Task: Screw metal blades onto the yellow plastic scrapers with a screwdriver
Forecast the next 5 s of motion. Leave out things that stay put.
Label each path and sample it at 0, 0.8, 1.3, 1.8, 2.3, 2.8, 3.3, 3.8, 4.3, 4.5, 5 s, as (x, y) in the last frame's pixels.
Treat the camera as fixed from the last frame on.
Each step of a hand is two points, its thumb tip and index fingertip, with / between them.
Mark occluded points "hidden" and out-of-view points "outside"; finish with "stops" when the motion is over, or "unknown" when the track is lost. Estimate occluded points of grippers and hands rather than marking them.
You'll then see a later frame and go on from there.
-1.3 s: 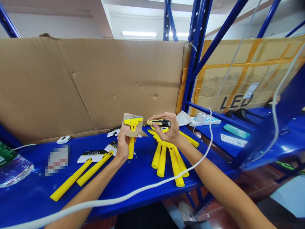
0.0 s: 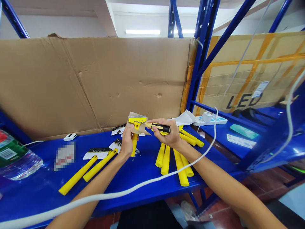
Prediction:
yellow and black screwdriver: (153, 127) (153, 122) (156, 115) (156, 119) (151, 125) (158, 120) (157, 121) (152, 125) (144, 134) (148, 131) (142, 133)
yellow scraper with card sleeve: (135, 137) (130, 129) (130, 136) (124, 133) (129, 165) (136, 148) (136, 145) (122, 147) (125, 162) (127, 155) (120, 161)
yellow scraper with card sleeve: (103, 163) (103, 163) (103, 163) (103, 163) (103, 163) (103, 163) (103, 163) (103, 163) (103, 163) (99, 160) (90, 153)
left hand: (133, 124)/(136, 126) (135, 126)/(132, 123) (124, 115)/(134, 123) (128, 118)/(128, 120) (138, 140)/(138, 145) (141, 140)/(135, 134) (140, 148)/(140, 134) (126, 134)/(126, 134) (136, 145)/(134, 149) (123, 148)/(120, 149) (93, 151)/(93, 145)
right hand: (152, 129)/(160, 126) (155, 119)/(167, 122) (161, 115)/(163, 115) (155, 118)/(155, 118) (141, 138)/(148, 133) (144, 129)/(156, 127) (146, 127)/(156, 127) (147, 124)/(146, 131) (137, 144)/(142, 140) (140, 140)/(147, 138) (133, 141)/(141, 139)

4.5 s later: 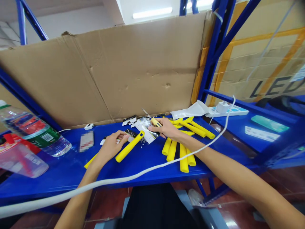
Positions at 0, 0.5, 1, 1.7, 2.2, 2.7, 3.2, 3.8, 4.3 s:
yellow and black screwdriver: (154, 122) (148, 123) (121, 134) (174, 111) (179, 122) (178, 114) (178, 107) (172, 113) (170, 112)
yellow scraper with card sleeve: (134, 142) (128, 146) (107, 156) (105, 151) stops
yellow scraper with card sleeve: (112, 145) (104, 140) (98, 153) (92, 155) (93, 152) stops
yellow scraper with card sleeve: (94, 160) (94, 160) (94, 160) (90, 151) stops
yellow plastic scraper: (183, 153) (183, 153) (183, 153) (183, 153) (183, 153) (178, 142) (144, 117) (128, 124) (132, 127)
left hand: (132, 137)/(129, 138) (107, 138)/(107, 134) (106, 149)/(106, 146) (113, 154)/(118, 144) (161, 143)/(162, 140) (186, 144)/(178, 129) (147, 114)/(148, 108) (129, 118)/(135, 110) (134, 120)/(140, 114)
right hand: (146, 129)/(154, 129) (140, 131)/(148, 129) (120, 142)/(125, 138) (167, 119)/(175, 117) (181, 137)/(181, 131) (176, 123)/(174, 121) (170, 109)/(172, 112) (169, 118)/(170, 114) (167, 120)/(168, 116)

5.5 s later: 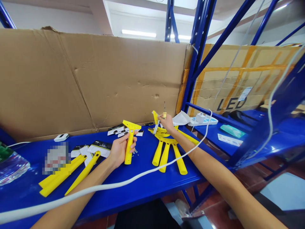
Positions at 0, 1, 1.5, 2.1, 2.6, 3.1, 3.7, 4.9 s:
yellow and black screwdriver: (164, 114) (146, 125) (147, 126) (144, 130) (145, 127) (146, 125) (145, 128) (146, 130)
yellow plastic scraper: (130, 142) (127, 143) (126, 144) (126, 143) (125, 143) (125, 144) (127, 153) (126, 153)
yellow plastic clamp plate: (155, 118) (134, 131) (134, 132) (135, 132) (135, 125) (138, 121) (135, 125) (132, 128)
metal scraper blade: (156, 127) (136, 126) (136, 128) (139, 131) (135, 128) (138, 127) (135, 133) (136, 135)
left hand: (131, 134)/(137, 131) (137, 133)/(134, 136) (137, 134)/(132, 136) (136, 133)/(133, 137) (135, 131)/(133, 132) (133, 129)/(133, 133) (139, 132)/(138, 141) (137, 131)/(138, 143)
right hand: (156, 115)/(157, 113) (136, 132)/(137, 128) (136, 130)/(140, 130) (135, 133)/(138, 133) (135, 132)/(138, 130) (137, 128)/(138, 130) (136, 131)/(136, 134) (135, 133)/(140, 138)

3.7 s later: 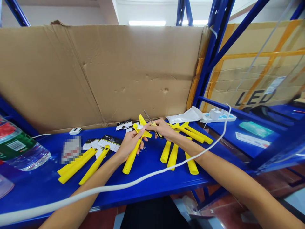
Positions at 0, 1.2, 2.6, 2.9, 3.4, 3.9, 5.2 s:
yellow and black screwdriver: (153, 124) (154, 126) (156, 122) (159, 117) (157, 120) (153, 125) (153, 127)
yellow plastic scraper: (134, 149) (134, 149) (131, 146) (130, 146) (134, 156) (134, 156) (135, 150)
yellow plastic clamp plate: (142, 121) (140, 123) (150, 127) (152, 127) (155, 134) (152, 140) (145, 132)
metal scraper blade: (142, 129) (144, 131) (135, 123) (137, 125) (150, 138) (150, 138) hidden
left hand: (146, 128)/(146, 137) (145, 127)/(146, 140) (137, 122)/(138, 135) (139, 123)/(139, 136) (151, 135)/(148, 149) (149, 136)/(149, 145) (150, 133)/(147, 138)
right hand: (143, 127)/(143, 130) (143, 129)/(147, 134) (147, 124)/(147, 126) (149, 118)/(151, 122) (144, 122)/(149, 124) (141, 129)/(147, 131) (143, 130)/(145, 130)

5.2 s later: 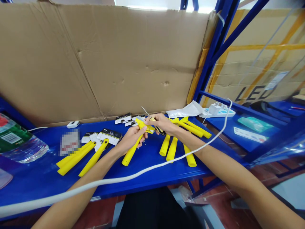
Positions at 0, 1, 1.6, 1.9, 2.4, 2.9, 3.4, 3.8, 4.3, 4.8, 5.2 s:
yellow and black screwdriver: (152, 120) (155, 115) (155, 117) (155, 116) (156, 115) (156, 116) (148, 138) (151, 124) (153, 120) stops
yellow plastic scraper: (134, 144) (141, 142) (141, 141) (141, 142) (141, 139) (137, 135) (122, 126) (128, 131) (134, 137) stops
yellow plastic clamp plate: (144, 126) (144, 123) (144, 123) (143, 123) (141, 121) (138, 117) (117, 112) (128, 116) (137, 120) (139, 122) (139, 122)
metal scraper blade: hidden (145, 119) (143, 118) (143, 119) (141, 117) (138, 112) (117, 108) (128, 112) (138, 116) (140, 118) (139, 118)
left hand: (150, 127)/(146, 132) (146, 125)/(148, 132) (147, 124)/(149, 131) (147, 125)/(148, 130) (145, 123)/(148, 128) (142, 119)/(141, 121) (122, 112)/(121, 116) (132, 117)/(130, 121) (143, 122)/(141, 125) (145, 125)/(143, 128) (143, 123)/(140, 127)
right hand: (143, 124)/(144, 124) (145, 120)/(147, 120) (146, 119)/(146, 122) (146, 120)/(147, 121) (146, 121)/(145, 120) (146, 116)/(147, 120) (146, 147)/(145, 145) (144, 125)/(144, 126) (145, 122)/(145, 121) (142, 125)/(146, 123) (143, 121)/(147, 121)

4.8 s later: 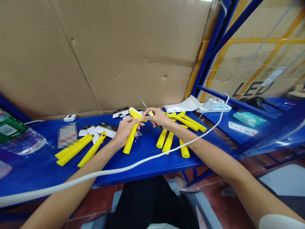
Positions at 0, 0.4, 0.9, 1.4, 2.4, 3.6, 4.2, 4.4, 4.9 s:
yellow and black screwdriver: (151, 113) (150, 114) (145, 131) (146, 129) (150, 113) (150, 117) (153, 114) (153, 114) (156, 108)
yellow plastic scraper: (132, 132) (132, 131) (120, 121) (122, 122) (134, 137) (134, 138) (141, 127) (141, 125) (127, 125)
yellow plastic clamp plate: (137, 116) (136, 115) (115, 105) (119, 106) (144, 121) (146, 124) (148, 121) (147, 119) (134, 109)
metal scraper blade: (137, 112) (137, 111) (115, 101) (119, 102) (145, 118) (147, 121) (142, 114) (140, 112) (136, 106)
left hand: (142, 118)/(140, 121) (140, 117)/(138, 120) (121, 105)/(119, 111) (125, 107)/(123, 112) (146, 123)/(144, 127) (148, 126)/(146, 131) (142, 129)/(151, 124) (140, 130)/(151, 124) (134, 114)/(132, 112)
right hand: (139, 118)/(144, 116) (140, 114)/(144, 114) (141, 136)/(141, 135) (145, 132)/(143, 133) (144, 113)/(145, 115) (141, 122)/(145, 122) (143, 117)/(147, 117) (143, 117)/(147, 117) (147, 105)/(149, 109)

